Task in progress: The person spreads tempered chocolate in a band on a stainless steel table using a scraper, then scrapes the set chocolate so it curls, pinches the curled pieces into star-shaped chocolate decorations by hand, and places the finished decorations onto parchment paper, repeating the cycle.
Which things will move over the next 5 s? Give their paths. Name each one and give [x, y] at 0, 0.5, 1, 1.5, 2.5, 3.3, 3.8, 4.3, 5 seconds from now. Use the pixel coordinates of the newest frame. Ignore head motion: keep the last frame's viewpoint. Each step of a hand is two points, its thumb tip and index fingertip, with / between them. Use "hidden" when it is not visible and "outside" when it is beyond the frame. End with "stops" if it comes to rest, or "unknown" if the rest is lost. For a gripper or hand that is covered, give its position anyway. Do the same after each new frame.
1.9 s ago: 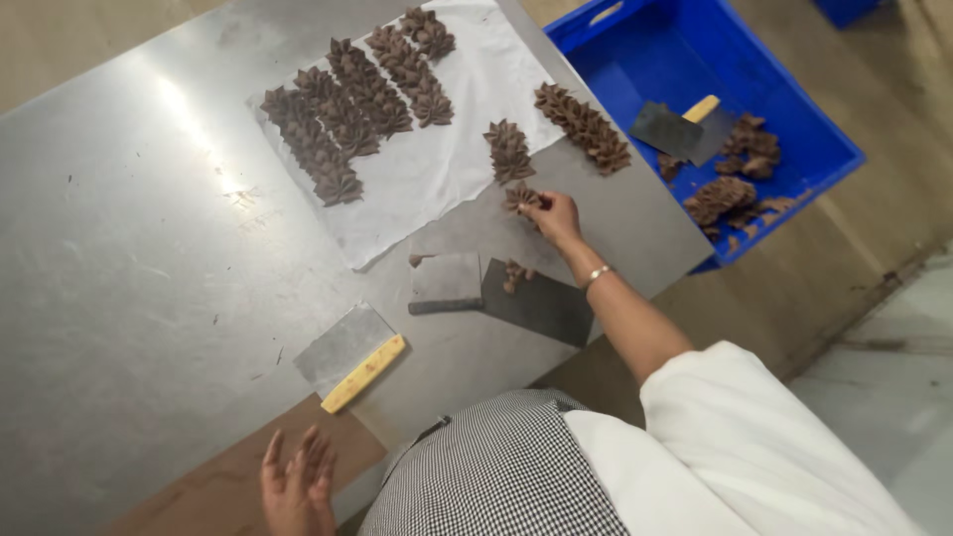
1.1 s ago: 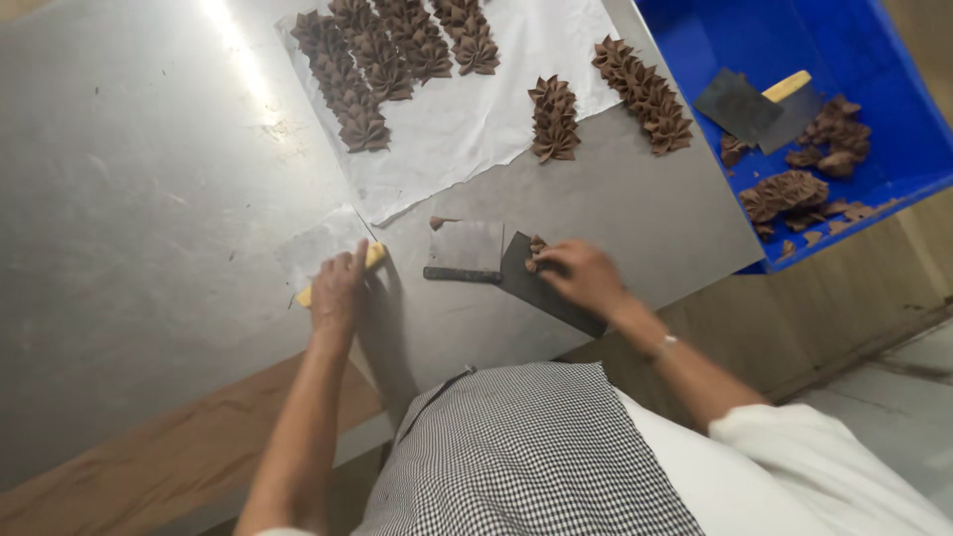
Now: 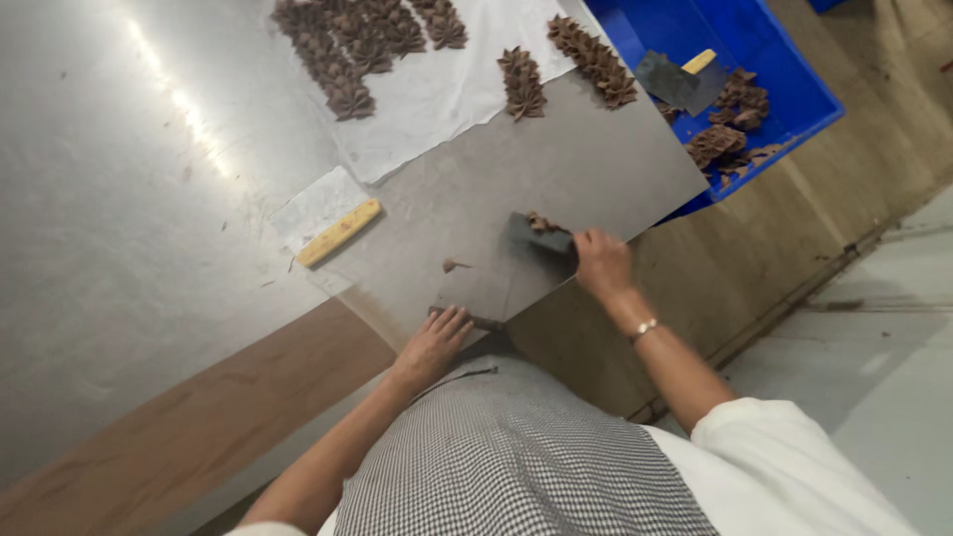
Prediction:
yellow-handled metal scraper: [328, 217] [328, 217] [328, 217] [328, 217] [328, 217] [328, 217] [328, 217] [328, 217] [489, 371]
black-handled metal scraper: [472, 298] [475, 304] [488, 330] [440, 390] [435, 361] [412, 336] [397, 316] [500, 254] [500, 254]
dark flat rectangular scraper: [548, 238] [510, 234] [561, 207] stops
left hand: [453, 346]/[470, 318] [448, 346]/[453, 324] [333, 425]/[326, 419] [396, 427]/[398, 400] [389, 393]/[395, 370] [369, 367]/[373, 344] [349, 339]/[357, 325] [289, 459]/[268, 432] [453, 431]/[400, 379]
right hand: [584, 250]/[579, 238] [498, 215]/[504, 231] [475, 356]/[449, 337] [423, 412]/[408, 386] [410, 378]/[400, 356] [387, 350]/[371, 333] [368, 326]/[349, 308] [413, 267]/[380, 251] [501, 392]/[469, 373]

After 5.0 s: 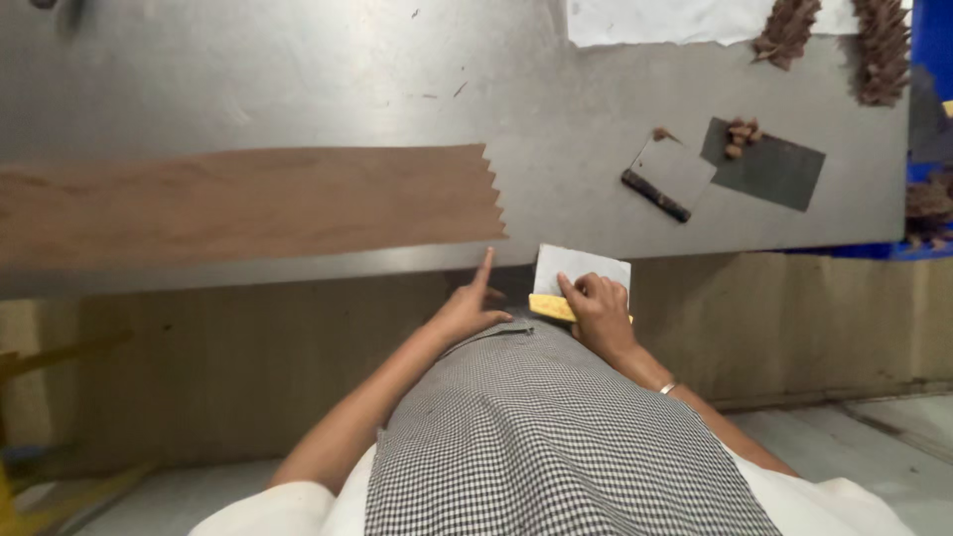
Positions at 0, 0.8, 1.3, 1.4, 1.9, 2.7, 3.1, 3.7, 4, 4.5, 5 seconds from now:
yellow-handled metal scraper: [581, 284] [539, 269] [489, 130] [487, 130] [481, 125] [481, 125] [481, 125] [466, 51] stops
black-handled metal scraper: [669, 176] [669, 176] [669, 176] [669, 176] [669, 176] [669, 176] [669, 176] [653, 172] [570, 206] [585, 205] [568, 214]
dark flat rectangular scraper: [762, 164] [762, 164] [762, 164] [762, 164] [762, 164] [762, 164] [762, 164] [762, 164] [762, 164] [733, 179] [720, 200]
star-shaped chocolate decoration: hidden hidden [447, 116] [448, 116] [471, 115] [633, 82] [762, 54] [756, 68] stops
left hand: [510, 320]/[486, 243] [507, 310]/[478, 236] [464, 169]/[443, 124] [465, 167]/[440, 124] [453, 104]/[416, 85] [450, 131]/[429, 103] [466, 137]/[452, 105] [458, 88]/[486, 48] [471, 186]/[483, 145] [524, 233]/[552, 211] [529, 258]/[564, 249]
right hand: [577, 312]/[558, 275] [533, 296]/[517, 256] [483, 158]/[466, 110] [476, 152]/[466, 94] [483, 117]/[477, 109] [644, 85]/[638, 82] [751, 45]/[780, 43] [623, 213]/[632, 188] [544, 230]/[551, 213] [672, 207]/[738, 169] [735, 217]/[733, 185]

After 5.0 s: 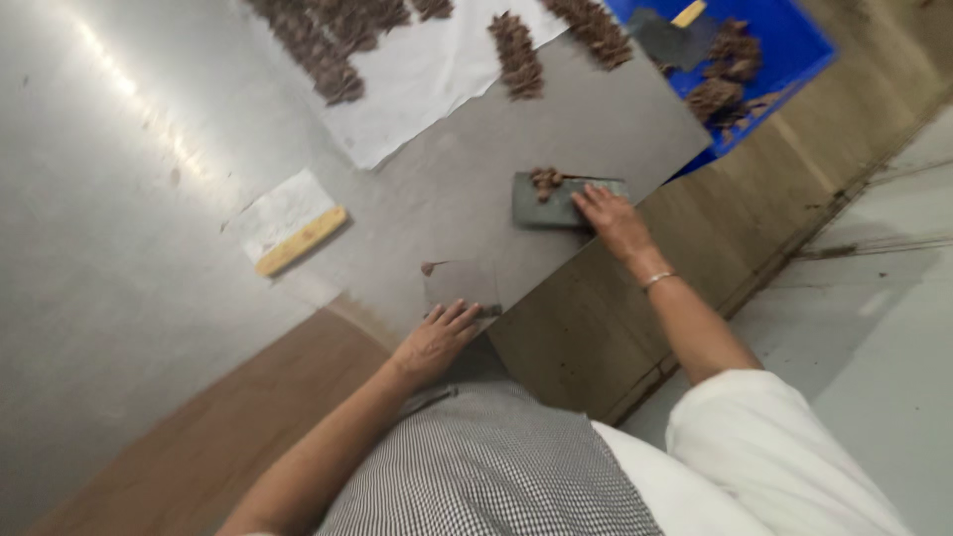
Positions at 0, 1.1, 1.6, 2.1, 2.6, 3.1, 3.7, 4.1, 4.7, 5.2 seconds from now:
yellow-handled metal scraper: [293, 223] [293, 223] [293, 223] [293, 223] [293, 223] [293, 223] [293, 223] [293, 223] [298, 229] [421, 331]
black-handled metal scraper: [462, 290] [466, 341] [445, 390] [444, 387] [437, 377] [419, 346] [397, 329] [384, 297] [450, 281] [503, 269]
dark flat rectangular scraper: [569, 203] [542, 198] stops
left hand: [456, 345]/[480, 317] [332, 447]/[323, 429] [418, 417]/[416, 385] [411, 414]/[411, 386] [404, 395]/[404, 371] [386, 377]/[385, 353] [363, 353]/[361, 329] [338, 325]/[334, 302] [286, 469]/[256, 445] [419, 422]/[357, 388]
right hand: [589, 207]/[570, 185] [450, 371]/[423, 358] [429, 401]/[418, 377] [427, 399]/[415, 376] [418, 383]/[406, 361] [397, 362]/[388, 344] [374, 342]/[361, 324] [355, 300]/[345, 289] [360, 264]/[321, 252] [442, 337]/[414, 336]

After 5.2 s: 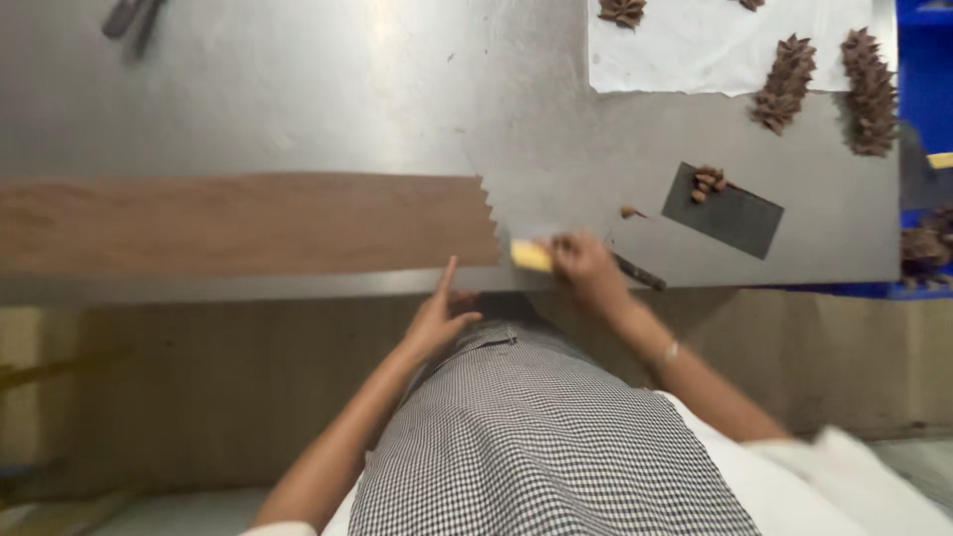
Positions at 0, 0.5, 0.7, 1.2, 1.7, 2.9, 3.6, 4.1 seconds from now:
yellow-handled metal scraper: [548, 241] [531, 306] [530, 300] [496, 159] [487, 158] [479, 145] [472, 143] [454, 156]
star-shaped chocolate decoration: hidden hidden hidden [441, 154] [423, 139] [474, 175] [755, 125] [761, 121]
left hand: [478, 316]/[449, 253] [504, 344]/[478, 265] [500, 339]/[478, 261] [478, 215]/[465, 174] [451, 190]/[436, 157] [465, 183]/[440, 147] [480, 181]/[476, 145] [452, 194]/[479, 162]
right hand: [558, 260]/[538, 241] [514, 346]/[507, 303] [522, 327]/[517, 285] [494, 187]/[478, 168] [440, 143]/[429, 123] [485, 186]/[479, 184] [745, 121]/[747, 125] [784, 146]/[805, 150]

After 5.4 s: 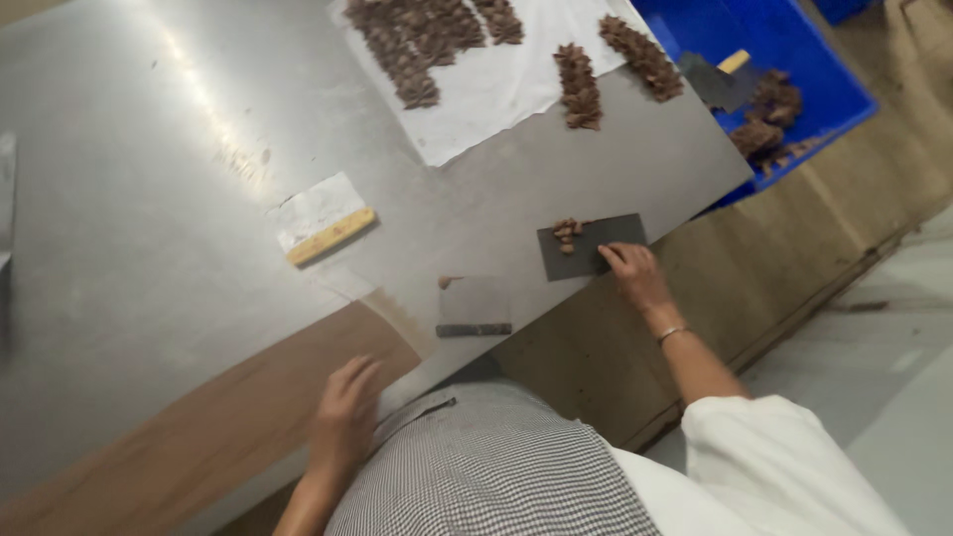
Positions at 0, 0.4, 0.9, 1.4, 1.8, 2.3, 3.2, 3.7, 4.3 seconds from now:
black-handled metal scraper: [474, 305] [481, 308] [477, 317] [480, 311] [487, 306] [484, 306] [469, 377] [469, 372] [450, 349]
dark flat rectangular scraper: [593, 247] [584, 223] [594, 242] [599, 235] [534, 256] [530, 220] stops
left hand: [370, 396]/[374, 364] [479, 366]/[498, 329] [463, 384]/[475, 345] [453, 372]/[472, 345] [460, 367]/[475, 343] [426, 359]/[427, 357] [435, 406]/[434, 377] [432, 392]/[433, 368] [416, 366]/[416, 342]
right hand: [614, 265]/[596, 238] [610, 250]/[585, 213] [617, 274]/[597, 251] [632, 239]/[611, 221] [559, 265]/[544, 242] [492, 260]/[499, 228] [454, 392]/[443, 368] [451, 380]/[442, 360] [427, 357]/[420, 341]

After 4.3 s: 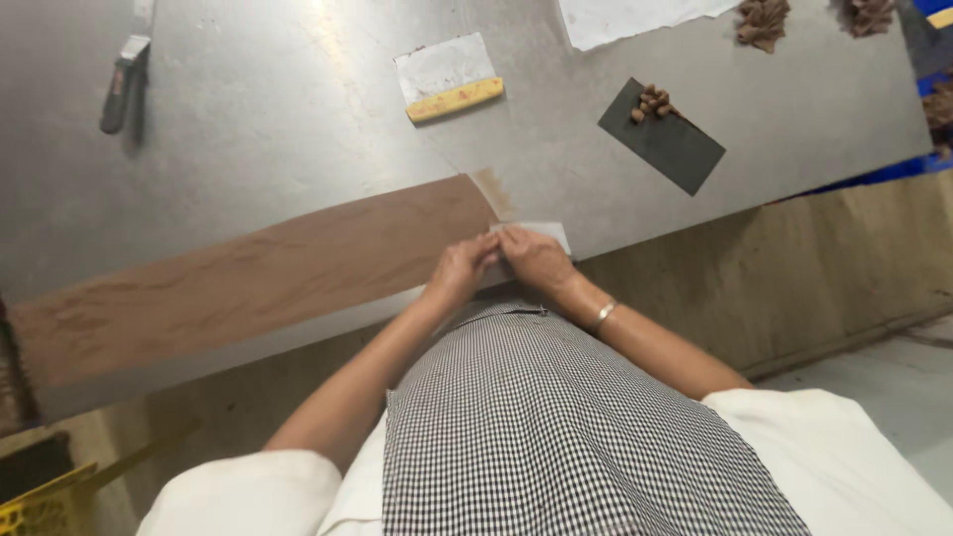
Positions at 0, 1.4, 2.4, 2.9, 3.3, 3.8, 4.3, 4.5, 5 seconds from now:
yellow-handled metal scraper: [448, 77] [448, 77] [453, 78] [595, 248] [553, 277] [549, 264] [471, 165] [475, 162] [467, 156]
black-handled metal scraper: [530, 247] [581, 129] [762, 147] stops
star-shaped chocolate decoration: hidden hidden hidden hidden hidden hidden [433, 164] [430, 165] [464, 158]
left hand: [494, 254]/[499, 231] [425, 200]/[420, 169] [427, 290]/[383, 258] [540, 308]/[490, 252] [535, 322]/[491, 253] [536, 312]/[484, 250] [461, 200]/[438, 174] [458, 189]/[440, 173] [446, 159]/[405, 149]
right hand: [509, 247]/[505, 231] [568, 130]/[557, 109] [448, 115]/[429, 105] [592, 279]/[574, 246] [548, 304]/[530, 274] [544, 293]/[524, 265] [477, 190]/[452, 153] [458, 186]/[442, 128] [477, 166]/[475, 159]

